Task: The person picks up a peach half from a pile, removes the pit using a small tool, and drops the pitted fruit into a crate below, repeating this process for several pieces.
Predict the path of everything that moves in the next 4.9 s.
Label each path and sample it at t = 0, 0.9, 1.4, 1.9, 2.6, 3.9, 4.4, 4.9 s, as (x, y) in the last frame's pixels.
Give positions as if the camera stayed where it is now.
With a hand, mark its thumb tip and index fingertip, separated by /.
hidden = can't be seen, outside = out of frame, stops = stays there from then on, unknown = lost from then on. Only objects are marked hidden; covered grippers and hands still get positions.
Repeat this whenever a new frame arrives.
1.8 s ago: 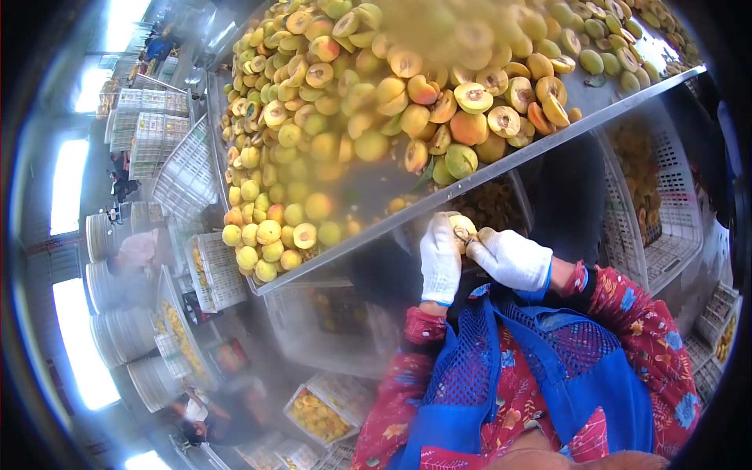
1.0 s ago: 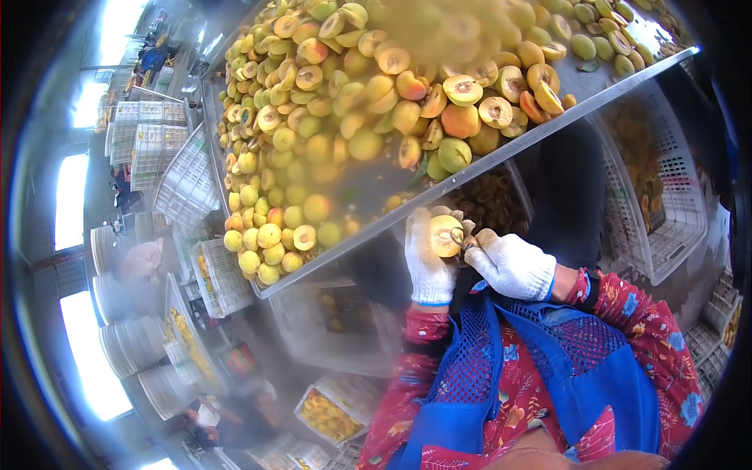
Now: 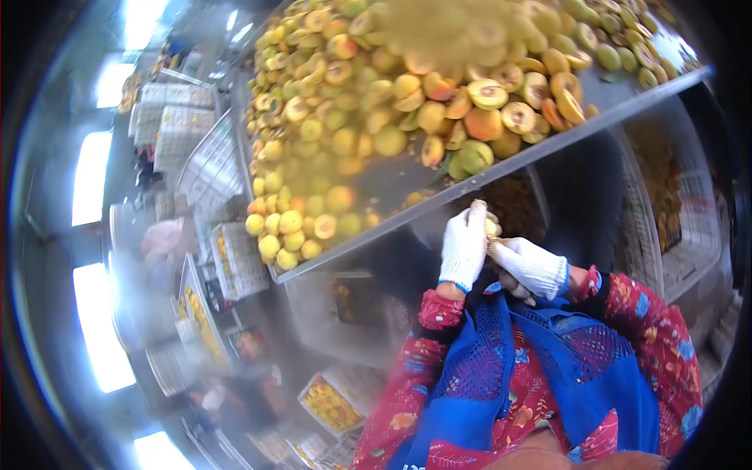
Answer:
small metal loop pitting tool: (493, 242) (439, 266) (474, 236) (470, 237) (453, 246) (453, 242) (462, 244) (467, 249)
yellow peach half: (490, 228) (440, 238) hidden hidden hidden hidden hidden hidden
yellow peach half: (325, 226) (325, 226) (325, 226) (352, 223) (440, 232) (443, 232) (463, 232) (464, 233)
left hand: (478, 202)/(490, 221) (413, 221)/(432, 219) (310, 247)/(302, 252) (348, 224)/(342, 210) (416, 231)/(427, 220) (435, 229)/(432, 205) (443, 222)/(465, 216) (439, 220)/(465, 214)
right hand: (491, 251)/(499, 274) (454, 254)/(457, 290) (483, 245)/(484, 233) (480, 242)/(482, 234) (453, 261)/(466, 257) (451, 243)/(458, 269) (465, 240)/(475, 264) (475, 239)/(473, 261)

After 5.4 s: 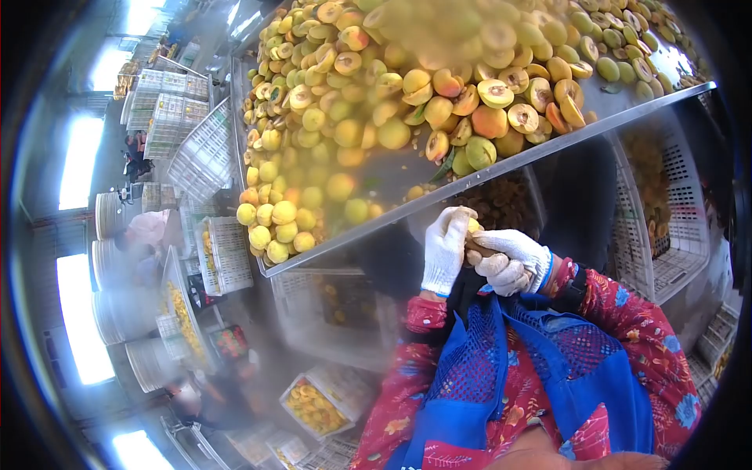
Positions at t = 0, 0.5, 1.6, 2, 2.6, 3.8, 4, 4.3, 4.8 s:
small metal loop pitting tool: (476, 246) (475, 226) (478, 317) (513, 315) (474, 239) (482, 234) (491, 219) (486, 226) (478, 220)
yellow peach half: (472, 228) (432, 229) hidden hidden hidden hidden hidden hidden hidden
greenish-yellow peach half: (356, 211) (356, 211) (362, 203) (422, 224) (461, 234) (478, 222) (456, 225) hidden hidden
left hand: (461, 211)/(473, 215) (399, 216)/(429, 209) (367, 200)/(371, 186) (391, 210)/(420, 192) (434, 217)/(457, 208) (457, 207)/(478, 203) (433, 207)/(457, 204) (350, 257)/(336, 262) (334, 175)/(351, 166)
right hand: (480, 233)/(480, 255) (485, 216)/(476, 241) (510, 339)/(527, 328) (533, 319)/(546, 310) (475, 254)/(482, 245) (493, 226)/(495, 248) (498, 207)/(490, 229) (489, 236)/(502, 246) (482, 234)/(493, 233)

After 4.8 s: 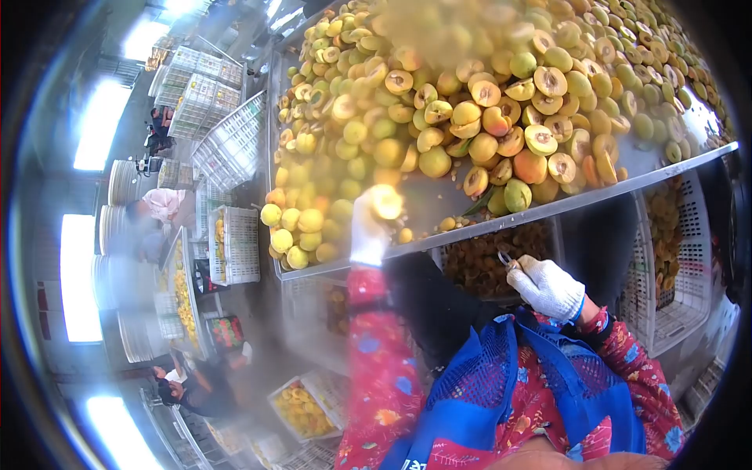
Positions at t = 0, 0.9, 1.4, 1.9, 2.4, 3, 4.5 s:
small metal loop pitting tool: (509, 262) (500, 266) (495, 257) (507, 266) (497, 240) (500, 260) (515, 245)
orange-yellow peach half: (385, 202) (493, 244) (410, 276) hidden hidden hidden hidden
yellow peach half: hidden hidden hidden hidden (462, 225) (493, 247) hidden
large yellow peach half: (435, 162) (435, 162) (435, 162) (435, 162) (435, 162) (435, 162) (464, 218)
left hand: (374, 195)/(390, 187) (480, 235)/(486, 225) (401, 258)/(404, 259) (409, 144)/(411, 153) (435, 199)/(471, 214) (478, 234)/(489, 237) (443, 195)/(464, 189)
right hand: (511, 277)/(520, 276) (505, 255)/(511, 285) (503, 256)/(504, 285) (509, 276)/(504, 247) (502, 260)/(507, 255) (497, 271)/(503, 293) (517, 265)/(525, 263)

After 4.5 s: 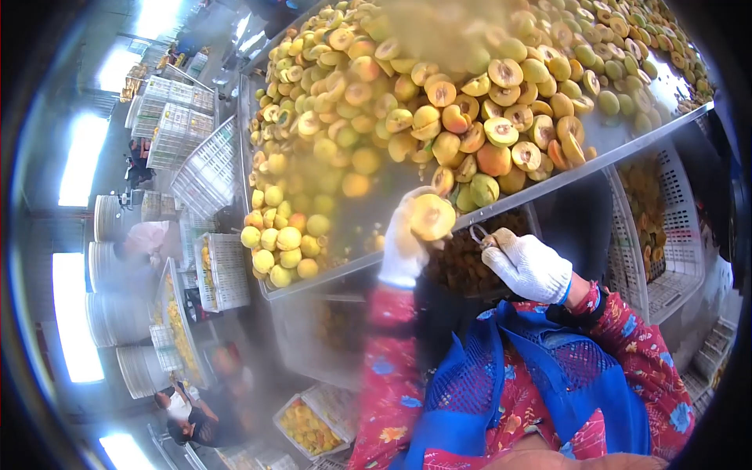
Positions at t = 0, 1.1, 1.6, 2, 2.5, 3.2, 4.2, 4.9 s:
small metal loop pitting tool: (483, 237) (487, 254) (484, 260) (489, 258) (493, 263) (490, 242) (469, 248) (489, 236)
large yellow peach half: (431, 217) (469, 249) (476, 249) (488, 246) (495, 250) (446, 245) hidden hidden
orange peach half: (356, 184) (356, 184) (356, 184) (356, 184) (356, 184) (356, 184) (419, 228) (465, 254)
left hand: (406, 198)/(427, 190) (466, 238)/(453, 225) (447, 237)/(461, 229) (472, 239)/(478, 228) (477, 238)/(482, 237) (440, 235)/(425, 222) (387, 211)/(418, 210) (449, 248)/(453, 230)
right hand: (487, 256)/(495, 254) (488, 264)/(498, 267) (482, 274)/(489, 271) (491, 262)/(488, 285) (491, 270)/(493, 291) (493, 257)/(498, 259) (474, 267)/(483, 263) (482, 260)/(481, 261)

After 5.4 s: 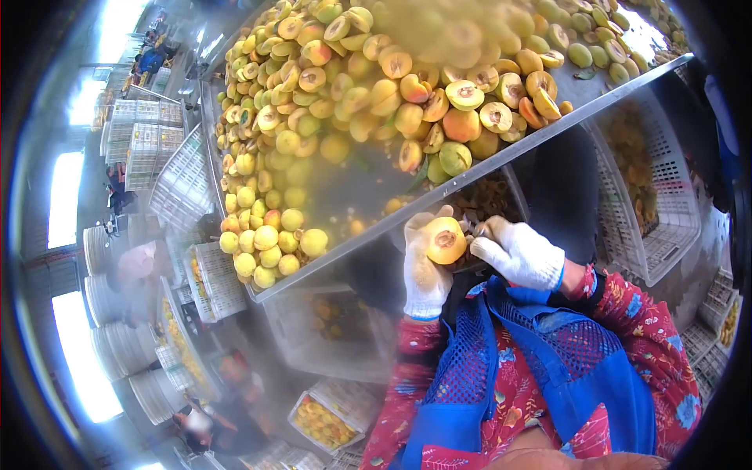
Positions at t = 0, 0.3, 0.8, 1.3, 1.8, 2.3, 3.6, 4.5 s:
small metal loop pitting tool: (477, 230) (467, 246) (471, 253) (462, 241) (466, 230) (455, 229) (475, 244) (475, 235)
orange peach half: (444, 240) (451, 244) (465, 235) hidden hidden hidden hidden hidden
large yellow peach half: (336, 147) (336, 147) (336, 147) (336, 147) (377, 176) (435, 220) (469, 229) (471, 216)
left hand: (416, 227)/(430, 218) (422, 228)/(443, 219) (443, 223)/(462, 219) (349, 271)/(342, 272) (363, 153)/(335, 141) (391, 202)/(436, 200) (460, 216)/(457, 216) (454, 214)/(468, 204)
right hand: (478, 244)/(486, 240) (468, 261)/(480, 257) (478, 244)/(483, 275) (472, 237)/(479, 267) (473, 239)/(485, 258) (456, 244)/(471, 238) (475, 250)/(487, 275) (484, 226)/(491, 252)

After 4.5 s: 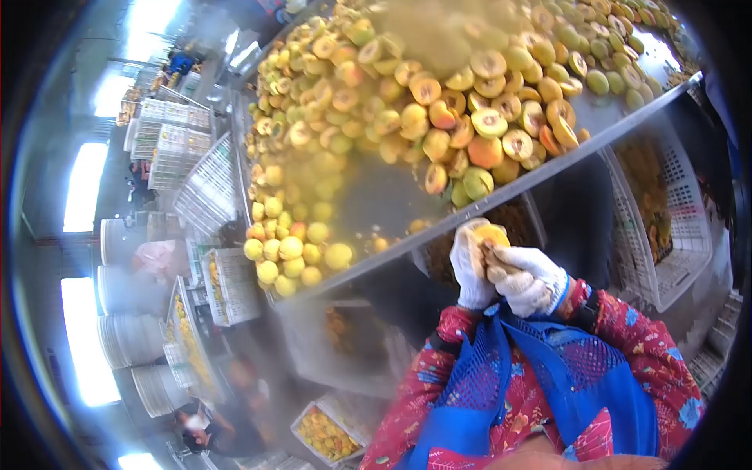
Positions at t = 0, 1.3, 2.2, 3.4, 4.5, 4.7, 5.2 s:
small metal loop pitting tool: (493, 256) (467, 241) (490, 274) (482, 237) (492, 256) (490, 257) (488, 230)
yellow peach half: hidden (447, 237) (460, 250) hidden hidden hidden hidden
left hand: (474, 236)/(488, 227) (415, 219)/(445, 213) (446, 243)/(465, 240) (433, 218)/(464, 217) (352, 304)/(341, 309) (349, 268)/(333, 267) (376, 169)/(391, 165)
right hand: (502, 248)/(507, 273) (470, 258)/(481, 249) (493, 255)/(503, 290) (486, 255)/(499, 253) (500, 246)/(505, 276) (496, 251)/(502, 279) (492, 242)/(499, 260)

